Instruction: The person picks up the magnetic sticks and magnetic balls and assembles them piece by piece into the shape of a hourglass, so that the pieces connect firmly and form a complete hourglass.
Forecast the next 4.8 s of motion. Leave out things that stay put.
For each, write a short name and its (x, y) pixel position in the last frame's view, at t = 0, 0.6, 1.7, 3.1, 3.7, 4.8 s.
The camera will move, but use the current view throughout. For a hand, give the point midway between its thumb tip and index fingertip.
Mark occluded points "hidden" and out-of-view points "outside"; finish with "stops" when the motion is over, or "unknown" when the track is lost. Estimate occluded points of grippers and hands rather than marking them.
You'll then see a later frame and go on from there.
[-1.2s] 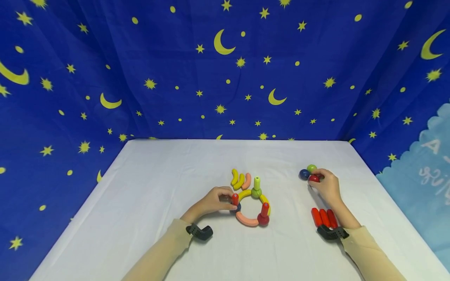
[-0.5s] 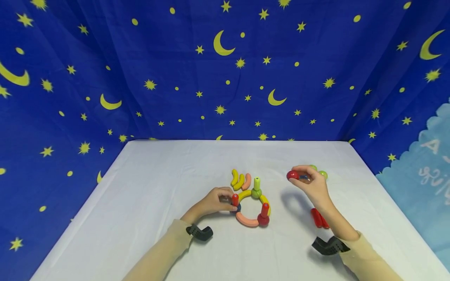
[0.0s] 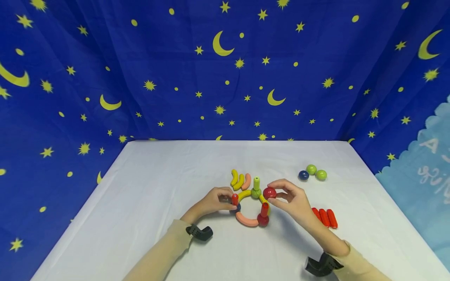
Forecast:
red magnetic ball: (269, 194) (265, 199) (256, 195) (261, 196) (261, 196) (257, 196)
left hand: (235, 205) (236, 205) (244, 207) (242, 207) (245, 198) (246, 201)
right hand: (268, 193) (261, 201) (257, 207) (265, 196) (263, 197) (267, 195)

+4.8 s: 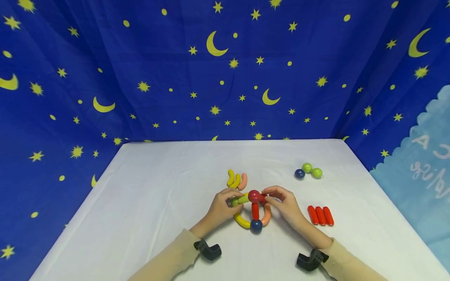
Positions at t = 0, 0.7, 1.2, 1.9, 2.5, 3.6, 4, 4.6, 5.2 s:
red magnetic stick: (328, 216) (328, 216) (331, 217) (315, 189) (256, 179) (247, 185) stops
red magnetic stick: (321, 215) (321, 215) (321, 215) (321, 215) (321, 215) (321, 215) (321, 215) (321, 217) (314, 198)
right hand: (264, 194) (321, 200) (329, 213) (314, 186) (256, 178) (276, 179) (303, 191) (318, 210) (311, 190)

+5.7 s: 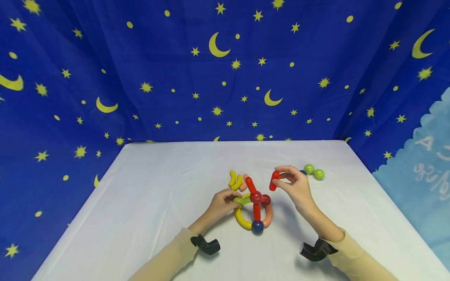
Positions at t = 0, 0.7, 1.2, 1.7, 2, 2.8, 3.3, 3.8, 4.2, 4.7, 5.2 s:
red magnetic stick: (274, 181) (262, 184) stops
dark blue magnetic ball: (303, 173) (303, 173) (303, 173) (303, 173) (303, 172) (293, 175) (267, 164) (241, 169) (240, 173) stops
left hand: (240, 201) (239, 201) (240, 201) (240, 201) (240, 201) (240, 201) (240, 201) (239, 201) (240, 198) (237, 178) (237, 177)
right hand: (274, 175) (259, 180) (281, 166) (294, 169) (296, 169) (289, 173) (264, 162) (238, 169) (237, 173) (249, 164) (302, 157)

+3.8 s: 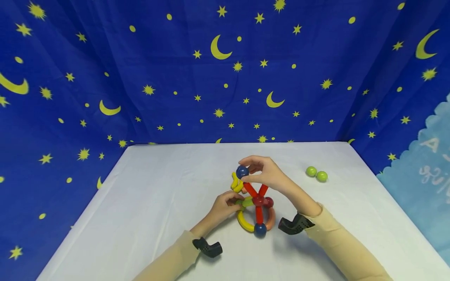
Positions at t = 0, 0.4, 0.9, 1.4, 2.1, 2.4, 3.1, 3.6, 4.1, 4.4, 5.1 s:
lime green magnetic ball: (322, 176) (322, 176) (322, 176) (322, 176) (322, 176) (322, 169) (274, 172) (272, 174) (274, 191) (275, 181) (277, 179)
left hand: (242, 203) (242, 200) (239, 180) stops
right hand: (240, 171) (239, 176) (251, 166) (305, 158) (319, 173) (317, 166) (272, 171) (271, 168) (261, 170) (272, 179) (270, 179)

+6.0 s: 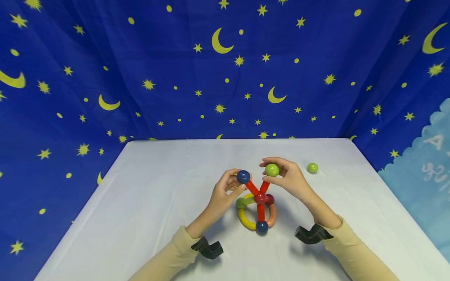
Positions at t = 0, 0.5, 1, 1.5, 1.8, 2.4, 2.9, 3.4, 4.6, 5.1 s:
pink curved magnetic stick: hidden hidden hidden hidden hidden hidden hidden (249, 179) (264, 159) (253, 160)
left hand: (243, 178) (250, 188) (257, 189) (257, 188) (250, 181) (243, 172) (239, 172) stops
right hand: (261, 170) (260, 174) (263, 166) (263, 167) (266, 162) (265, 170) (261, 176) (247, 177) (264, 162) (254, 159)

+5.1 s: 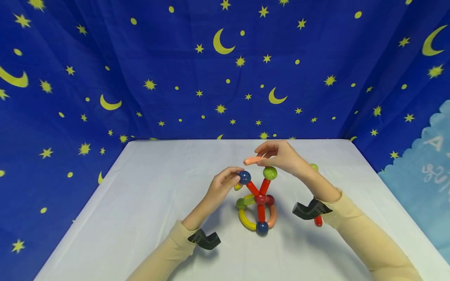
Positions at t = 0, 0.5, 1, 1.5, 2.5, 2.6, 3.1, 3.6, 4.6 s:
red magnetic stick: (319, 221) (319, 221) (319, 221) (319, 221) (319, 221) (319, 221) (319, 221) (319, 218) (280, 197)
pink curved magnetic stick: (254, 160) (249, 158) (254, 164) (255, 169) stops
right hand: (255, 159) (253, 161) (253, 165) (255, 168) (282, 156) (292, 153) (319, 172) (312, 204) (281, 188)

